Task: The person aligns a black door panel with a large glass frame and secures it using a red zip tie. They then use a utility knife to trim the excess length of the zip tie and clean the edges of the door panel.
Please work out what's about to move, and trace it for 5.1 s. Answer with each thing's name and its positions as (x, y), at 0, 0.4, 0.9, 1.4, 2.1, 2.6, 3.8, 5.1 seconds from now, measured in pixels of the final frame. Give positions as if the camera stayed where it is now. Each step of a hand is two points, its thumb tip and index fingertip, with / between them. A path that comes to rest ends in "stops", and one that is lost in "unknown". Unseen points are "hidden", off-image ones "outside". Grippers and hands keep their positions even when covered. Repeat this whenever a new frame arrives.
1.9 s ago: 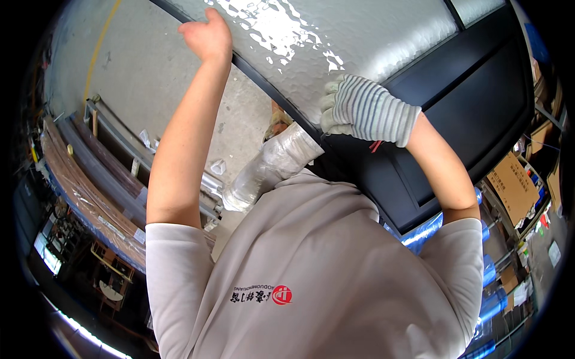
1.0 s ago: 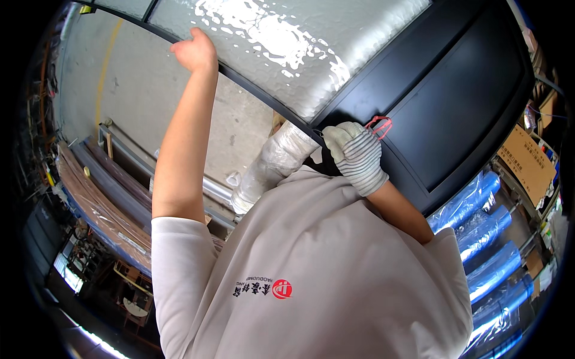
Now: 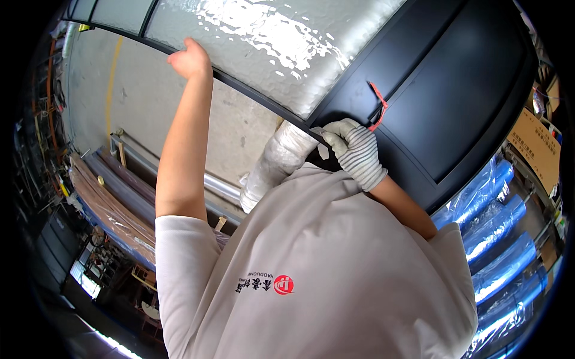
flat metal blade with red cord: (320, 131) (338, 123) (336, 128) (369, 151) (377, 210) (406, 217) (465, 191) (424, 204)
left hand: (189, 40)/(180, 57) (190, 39)/(180, 56) (187, 36)/(177, 52) (187, 30)/(184, 45) (222, 93)/(218, 88) (334, 186)/(332, 184) (351, 127)/(334, 129) (351, 139)/(342, 146)
right hand: (328, 135)/(326, 131) (343, 127)/(342, 130) (341, 133)/(341, 132) (378, 154)/(370, 156) (375, 219)/(375, 214) (407, 221)/(407, 219) (469, 193)/(467, 188) (434, 195)/(423, 200)

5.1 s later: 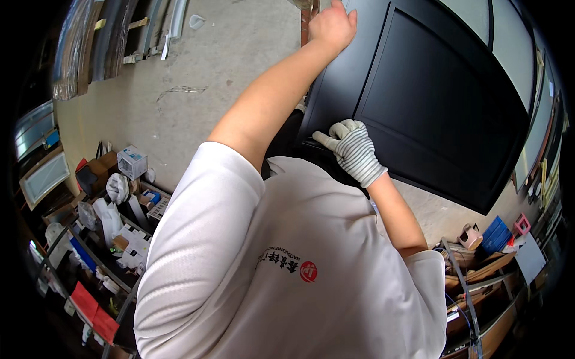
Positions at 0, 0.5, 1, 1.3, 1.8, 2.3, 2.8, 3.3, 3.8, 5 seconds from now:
flat metal blade with red cord: (316, 142) (315, 142) (318, 144) (357, 152) (320, 142) (332, 153) (307, 139) (323, 142) (421, 170) (470, 201)
left hand: (352, 13)/(335, 13) (348, 15)/(332, 9) (350, 14)/(332, 10) (350, 14)/(333, 11) (349, 13)/(333, 10) (353, 13)/(331, 12) (347, 15)/(327, 11) (348, 14)/(329, 8) (337, 5)/outside (435, 190)/(461, 180)
right hand: (336, 145)/(320, 137) (332, 144)/(317, 135) (334, 148)/(318, 139) (368, 158)/(356, 149) (336, 147)/(324, 135) (343, 157)/(341, 150) (316, 145)/(312, 145) (331, 153)/(329, 151) (423, 178)/(421, 177) (468, 204)/(467, 198)

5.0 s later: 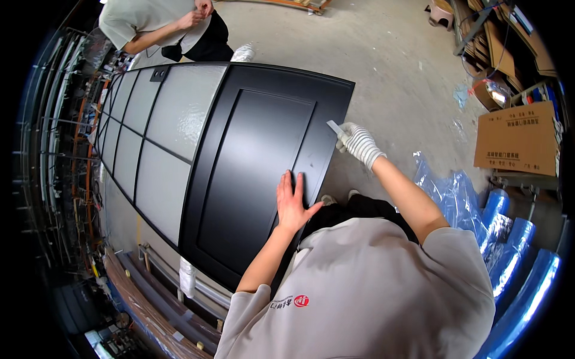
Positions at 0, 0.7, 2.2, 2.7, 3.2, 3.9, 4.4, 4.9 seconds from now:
flat metal blade with red cord: (337, 129) (325, 114) (343, 116) (354, 87) (357, 97) (353, 92) (362, 99) (353, 96)
left hand: (318, 203)/(299, 175) (322, 195)/(313, 174) (320, 192)/(306, 173) stops
right hand: (339, 134)/(336, 132) (332, 119)/(328, 109) (348, 124)/(346, 128) (354, 94)/(356, 89) (359, 102)/(358, 98) (358, 95)/(358, 91) (361, 101)/(362, 97) (360, 97)/(358, 93)

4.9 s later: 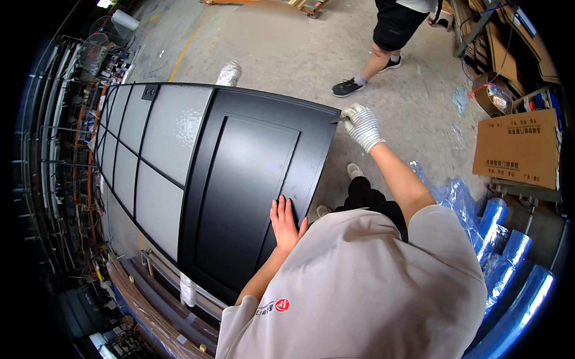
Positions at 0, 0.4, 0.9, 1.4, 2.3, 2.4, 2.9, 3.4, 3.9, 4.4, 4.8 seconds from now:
flat metal blade with red cord: (341, 119) (345, 153) (345, 152) (373, 200) (384, 171) (368, 171) (369, 187) (347, 216) (330, 243) (300, 287) (253, 248)
clear plastic film strip: hidden (340, 147) (342, 164) (350, 194) (355, 207) (347, 222) (326, 256) (304, 286) (309, 276) (288, 294) (290, 281)
left hand: (306, 219)/(288, 201) (307, 218)/(287, 201) (308, 217)/(289, 200) (322, 225)/(315, 207) (331, 223)/(323, 229) (334, 243)/(329, 250) (442, 301)/(441, 303) (333, 277)/(314, 273) (328, 289)/(326, 278) (303, 310)/(281, 299) (283, 296)/(270, 293)
right hand: (348, 121)/(346, 116) (351, 158)/(349, 155) (348, 164)/(346, 159) (369, 207)/(372, 205) (382, 182)/(385, 180) (365, 181)/(370, 179) (371, 194)/(375, 193) (348, 230)/(341, 222) (327, 259)/(318, 246) (301, 297)/(302, 290) (258, 259)/(273, 255)

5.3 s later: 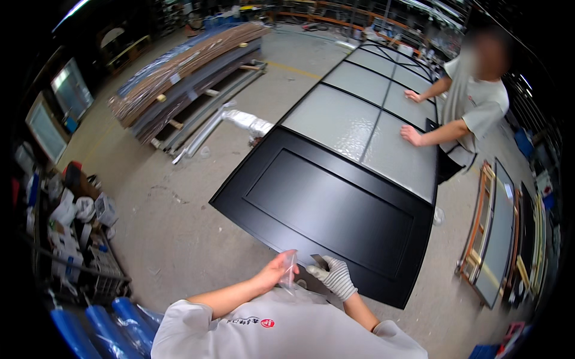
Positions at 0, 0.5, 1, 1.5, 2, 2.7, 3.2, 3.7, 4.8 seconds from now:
flat metal blade with red cord: (320, 262) (309, 238) (263, 211) (246, 175) (251, 178) (219, 149) (238, 113) (243, 124) (245, 130)
clear plastic film strip: (289, 271) (225, 298) (166, 254) (164, 233) (158, 192) (192, 140) (193, 120) (208, 105) (266, 97)
left hand: (292, 267)/(295, 252) (230, 290)/(229, 298) (171, 250)/(171, 252) (169, 234)/(168, 230) (158, 192)/(162, 186) (193, 144)/(198, 142) (200, 116)/(201, 120) (212, 104)/(213, 107) (263, 97)/(269, 99)
right hand: (308, 269)/(317, 261) (301, 243)/(303, 246) (256, 210)/(258, 214) (241, 174)/(244, 177) (247, 173)/(249, 177) (218, 144)/(221, 145) (234, 109)/(241, 114) (242, 123)/(245, 125) (244, 129)/(247, 130)

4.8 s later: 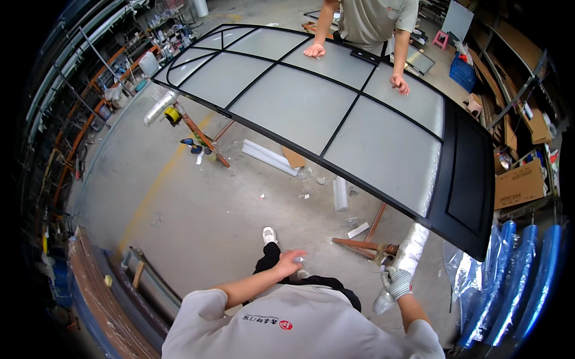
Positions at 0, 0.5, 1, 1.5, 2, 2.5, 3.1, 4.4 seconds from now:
flat metal blade with red cord: (388, 275) (324, 220) (339, 163) (302, 130) (304, 132) (303, 125) (305, 129) hidden
clear plastic film strip: (298, 259) (259, 205) (262, 183) (232, 179) hidden hidden hidden hidden
left hand: (299, 265)/(304, 254) (263, 209)/(262, 205) (264, 184)/(263, 183) (226, 171)/(223, 179) (237, 147)/(238, 151) (209, 69)/(227, 70) (213, 61)/(233, 57) (313, 35)/(314, 35)
right hand: (384, 276)/(388, 272) (319, 220)/(321, 218) (332, 166)/(338, 161) (302, 133)/(301, 128) (303, 134)/(305, 133) (305, 131)/(308, 132) stops

